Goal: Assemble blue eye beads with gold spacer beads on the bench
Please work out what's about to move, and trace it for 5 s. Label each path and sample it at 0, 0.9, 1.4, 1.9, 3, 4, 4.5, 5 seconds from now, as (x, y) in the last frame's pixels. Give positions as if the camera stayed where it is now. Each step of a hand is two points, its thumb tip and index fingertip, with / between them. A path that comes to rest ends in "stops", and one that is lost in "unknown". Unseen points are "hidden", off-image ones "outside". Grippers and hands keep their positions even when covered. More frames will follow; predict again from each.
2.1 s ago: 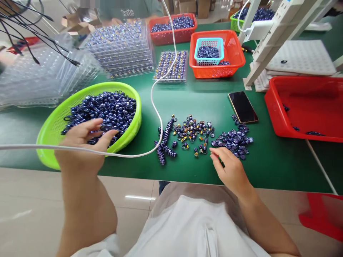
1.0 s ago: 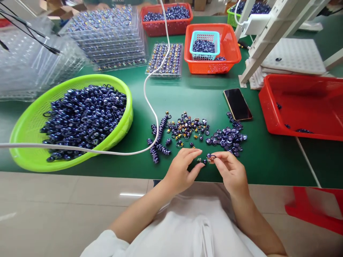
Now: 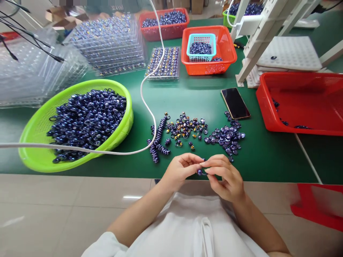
blue and gold bead core: (200, 171) (205, 170) (205, 171) (204, 170) (204, 166) (203, 165) (200, 164) (200, 167)
glossy blue looped shell: hidden hidden hidden (168, 151) (202, 163) (202, 163) (198, 161) (201, 164)
left hand: (203, 166)/(202, 162) (200, 171)/(206, 171) (179, 160)/(185, 153) (173, 152)/(175, 153) (202, 169)/(205, 162) (203, 170)/(205, 165) (199, 161)/(198, 159) (202, 165)/(202, 163)
right hand: (209, 174)/(207, 174) (207, 169)/(204, 165) (207, 170)/(207, 174) (205, 169)/(206, 174) (208, 166)/(209, 170) (204, 165)/(207, 168) (206, 165)/(205, 163) (205, 168)/(202, 167)

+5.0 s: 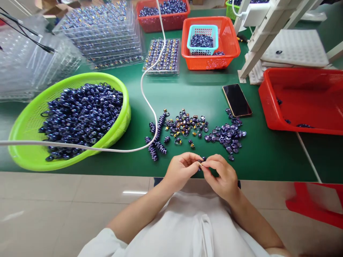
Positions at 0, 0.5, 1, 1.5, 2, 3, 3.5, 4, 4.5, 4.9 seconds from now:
left hand: (202, 164)/(202, 161) (202, 165)/(207, 159) (202, 165)/(205, 162) (201, 156)/(201, 155) (204, 157)/(204, 154) (203, 165)/(206, 159) (202, 165)/(208, 159) (201, 165)/(209, 159) (202, 166)/(204, 163) (202, 168)/(207, 166)

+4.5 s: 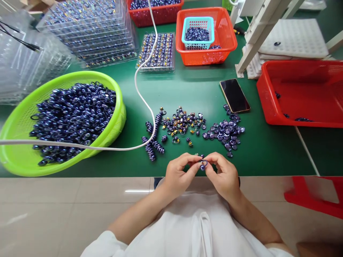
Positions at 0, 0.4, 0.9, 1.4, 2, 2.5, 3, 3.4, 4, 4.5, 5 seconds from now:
blue and gold bead core: (203, 166) (203, 167) (204, 164) (205, 167) (195, 162) (202, 162) (203, 168) (200, 169) (202, 164) (202, 169) (202, 170)
glossy blue looped shell: (204, 163) (204, 164) (205, 161) (206, 162) (198, 159) (202, 158) (202, 163) (200, 164) (203, 160) (203, 165) (202, 169)
round blue cap: (230, 154) (230, 154) (231, 154) (208, 157) (199, 157) (201, 156) (201, 161) (199, 162) (204, 159) (205, 163) (202, 169)
left hand: (201, 165)/(203, 161) (201, 166)/(205, 165) (202, 161)/(203, 160) (207, 164)/(206, 160) (197, 158)/(196, 153) (198, 161)/(202, 155) (198, 163)/(201, 162) (196, 165)/(201, 163) (201, 162)/(202, 160) (203, 162)/(204, 163) (209, 178)/(210, 165)
right hand: (206, 163)/(204, 163) (206, 164)/(205, 165) (231, 157)/(230, 153) (211, 161)/(208, 155) (202, 161)/(202, 158) (204, 158)/(203, 156) (203, 163)/(198, 158) (202, 164)/(197, 159) (208, 162)/(202, 156) (205, 166)/(200, 158) (204, 173)/(200, 170)

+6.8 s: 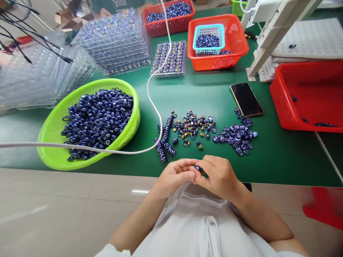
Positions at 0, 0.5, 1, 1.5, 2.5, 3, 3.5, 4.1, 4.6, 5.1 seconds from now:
blue and gold bead core: (197, 168) (152, 156) hidden hidden hidden hidden hidden hidden hidden hidden
blue and gold bead core: (209, 159) (209, 159) (209, 159) (211, 162) (214, 167) (208, 165) (209, 165) stops
glossy blue looped shell: (197, 168) (152, 156) hidden hidden hidden hidden hidden hidden hidden hidden
round blue cap: (197, 168) (150, 155) hidden hidden hidden hidden hidden hidden hidden hidden
glossy blue looped shell: hidden hidden hidden hidden hidden (173, 152) (177, 158) (206, 158) (209, 165) (207, 162)
left hand: (196, 174)/(201, 163) (158, 159)/(153, 146) (137, 136)/(123, 123) (209, 167)/(214, 162) (206, 170)/(210, 166) (177, 155)/(176, 148) (180, 156)/(185, 155) (207, 161)/(206, 155) (209, 168)/(211, 161) (209, 163)/(208, 157)
right hand: (195, 169)/(196, 169) (209, 164)/(205, 154) (208, 164)/(208, 154) (212, 163)/(209, 165) (212, 168)/(209, 164) (211, 165)/(209, 166) (212, 166)/(209, 167) (213, 171)/(209, 170) (216, 167)/(213, 167) (215, 169)/(212, 169)

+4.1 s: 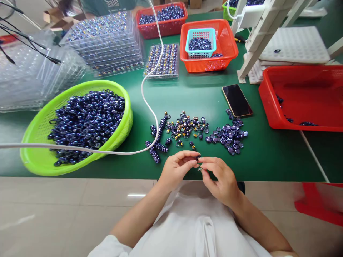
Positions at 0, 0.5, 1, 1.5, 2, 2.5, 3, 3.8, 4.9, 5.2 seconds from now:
glossy blue looped shell: (198, 158) (201, 165) (199, 162) (201, 165) (201, 164) (200, 165) (197, 163) (201, 161) (202, 160) (204, 159)
left hand: (199, 161)/(198, 155) (201, 168)/(204, 161) (201, 163)/(200, 157) (200, 168)/(205, 163) (199, 167)/(205, 163) (201, 169)/(204, 163) (197, 162)/(197, 160) (203, 163)/(204, 159) (202, 159)/(201, 157) (204, 158)/(204, 156)
right hand: (205, 171)/(201, 170) (208, 167)/(205, 167) (207, 169)/(204, 169) (205, 164)/(205, 166) (204, 164)/(205, 168) (202, 164)/(206, 168) (206, 162)/(203, 161) (206, 165)/(204, 167) (204, 170)/(203, 164) (210, 167)/(205, 165)

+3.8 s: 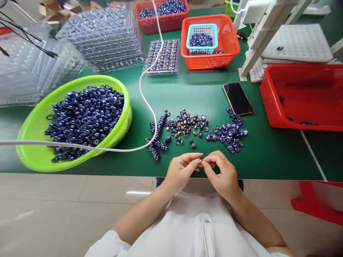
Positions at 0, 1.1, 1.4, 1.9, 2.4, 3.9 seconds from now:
blue and gold bead core: (200, 162) (202, 163) (204, 161) (207, 167) (200, 158) (202, 171)
right hand: (206, 163)/(204, 165) (204, 168)/(203, 162) (210, 164)/(205, 163) (209, 162)/(202, 166) (205, 166)/(199, 164) (209, 171)/(202, 170)

